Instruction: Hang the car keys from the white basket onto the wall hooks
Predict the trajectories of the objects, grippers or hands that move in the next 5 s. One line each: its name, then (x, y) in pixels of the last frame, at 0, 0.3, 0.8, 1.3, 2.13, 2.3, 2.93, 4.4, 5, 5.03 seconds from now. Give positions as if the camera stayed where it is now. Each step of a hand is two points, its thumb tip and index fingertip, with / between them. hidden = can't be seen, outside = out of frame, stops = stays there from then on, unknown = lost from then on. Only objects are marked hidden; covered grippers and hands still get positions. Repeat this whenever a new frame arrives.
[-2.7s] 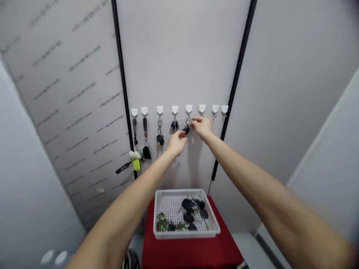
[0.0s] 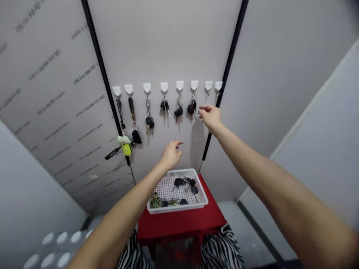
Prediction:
black keys with long silver carabiner: (191, 182) (191, 187) (190, 184) (186, 185) (188, 185) (187, 185) (186, 183) (192, 171) (206, 150) (208, 146)
left hand: (181, 153)/(183, 145) (172, 185)/(174, 179) (178, 187)/(178, 180) (170, 189)/(173, 182) (174, 191)/(177, 184) (174, 191)/(177, 184) (170, 189)/(174, 184) (196, 158)/(193, 158) (195, 157)/(192, 154) (193, 160)/(191, 158)

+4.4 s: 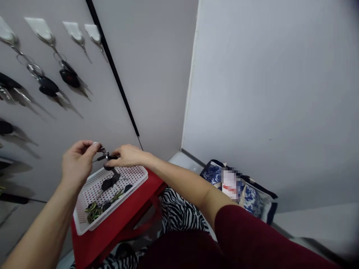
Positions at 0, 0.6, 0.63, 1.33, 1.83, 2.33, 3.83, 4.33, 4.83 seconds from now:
black keys with long silver carabiner: (108, 158) (113, 127) (114, 123) (96, 79) (99, 83) stops
black car keys on a ring: (109, 182) (109, 182) (109, 182) (111, 178) (110, 185) (116, 174) hidden hidden (121, 89)
left hand: (99, 143)/(98, 144) (102, 142)/(102, 140) (103, 146)/(104, 144) (109, 180)/(110, 173) (104, 184)/(108, 178) (114, 168)/(113, 164) unknown
right hand: (104, 166)/(110, 161) (100, 109)/(102, 115) (98, 101)/(101, 108) (77, 51)/(78, 59) (103, 128)/(101, 127) (116, 169)/(113, 170) unknown

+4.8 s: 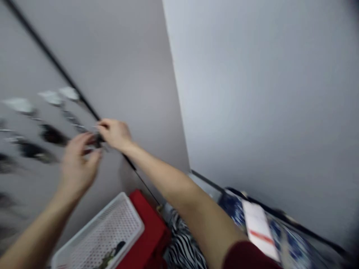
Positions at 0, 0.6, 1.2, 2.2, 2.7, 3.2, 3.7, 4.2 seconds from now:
black car keys on a ring: (97, 140) (87, 110) (89, 117) stops
left hand: (97, 149)/(93, 134) (76, 124)/(74, 110) (69, 174)/(70, 159) unknown
right hand: (96, 126)/(94, 127) (76, 96)/(77, 100) (93, 135)/(96, 136) outside outside outside outside outside

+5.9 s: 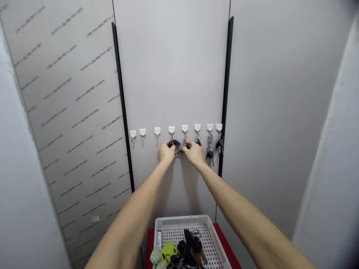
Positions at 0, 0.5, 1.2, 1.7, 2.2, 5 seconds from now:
small bunch of black-headed keys: (173, 144) (173, 131) (174, 134) (182, 135) (191, 242) hidden
black car keys with silver clip: (186, 146) (183, 133) (189, 195) (197, 233) hidden hidden
black car key with red marking: (198, 143) (198, 143) (198, 143) (198, 143) (198, 143) (204, 134)
left hand: (174, 146)/(171, 145) (172, 129)/(172, 133) (168, 128)/(169, 130) (180, 131)/(182, 131) (189, 248)/(193, 244) (207, 134)/(203, 134)
right hand: (184, 147)/(186, 145) (184, 129)/(183, 131) (189, 187)/(187, 192) (202, 235)/(198, 239) (212, 154)/(212, 151) (209, 191)/(204, 184)

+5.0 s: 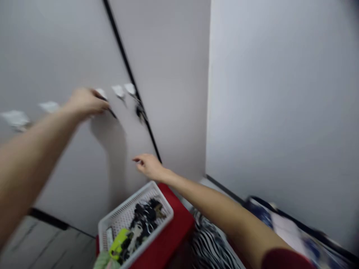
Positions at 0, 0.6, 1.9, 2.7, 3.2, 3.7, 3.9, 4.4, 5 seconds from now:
black car key with red marking: (104, 102) (95, 94) (94, 93) (91, 104) (92, 106) (92, 107) (100, 111) (96, 106) (107, 198)
black car keys on a ring: (140, 113) (138, 107) (132, 84) (115, 117) (114, 105) (115, 111) (118, 119) (113, 113) (138, 182)
left hand: (107, 101)/(105, 104) (95, 88)/(93, 90) (88, 86)/(92, 89) (95, 98)/(98, 102) unknown
right hand: (136, 164)/(131, 160) (121, 107)/(120, 103) (123, 82)/(121, 77) (101, 108)/(102, 103) (96, 93)/(98, 97) (99, 101)/(100, 104) (104, 108)/(103, 109) (96, 100)/(94, 102) (125, 180)/(126, 182)

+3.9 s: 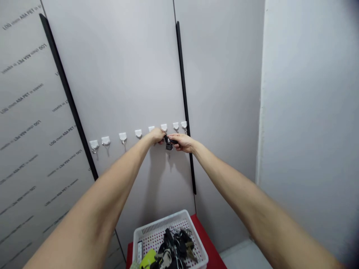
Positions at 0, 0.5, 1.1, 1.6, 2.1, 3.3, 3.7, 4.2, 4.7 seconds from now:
keychain with neon yellow tag and pale green charm: (146, 259) (146, 259) (146, 259) (146, 259) (146, 259) (144, 263) (144, 264) (148, 240) (145, 239)
black car key with red marking: (165, 139) (164, 135) (157, 207) (156, 240) hidden hidden hidden hidden hidden
black car keys on a ring: (170, 144) (168, 139) (172, 207) (168, 231) hidden hidden hidden hidden hidden
left hand: (165, 136)/(166, 139) (167, 129)/(166, 130) (160, 209)/(164, 209) (157, 248)/(159, 230) (105, 156)/(113, 179) outside/(138, 259) outside/(138, 262) (132, 234)/(139, 245) (137, 235)/(142, 233)
right hand: (168, 138)/(167, 138) (165, 132)/(163, 133) (169, 199)/(168, 201) (163, 223)/(164, 230) (145, 147)/(143, 170) (144, 267)/(139, 259) outside/(140, 266) (149, 240)/(142, 237) (155, 239)/(143, 218)

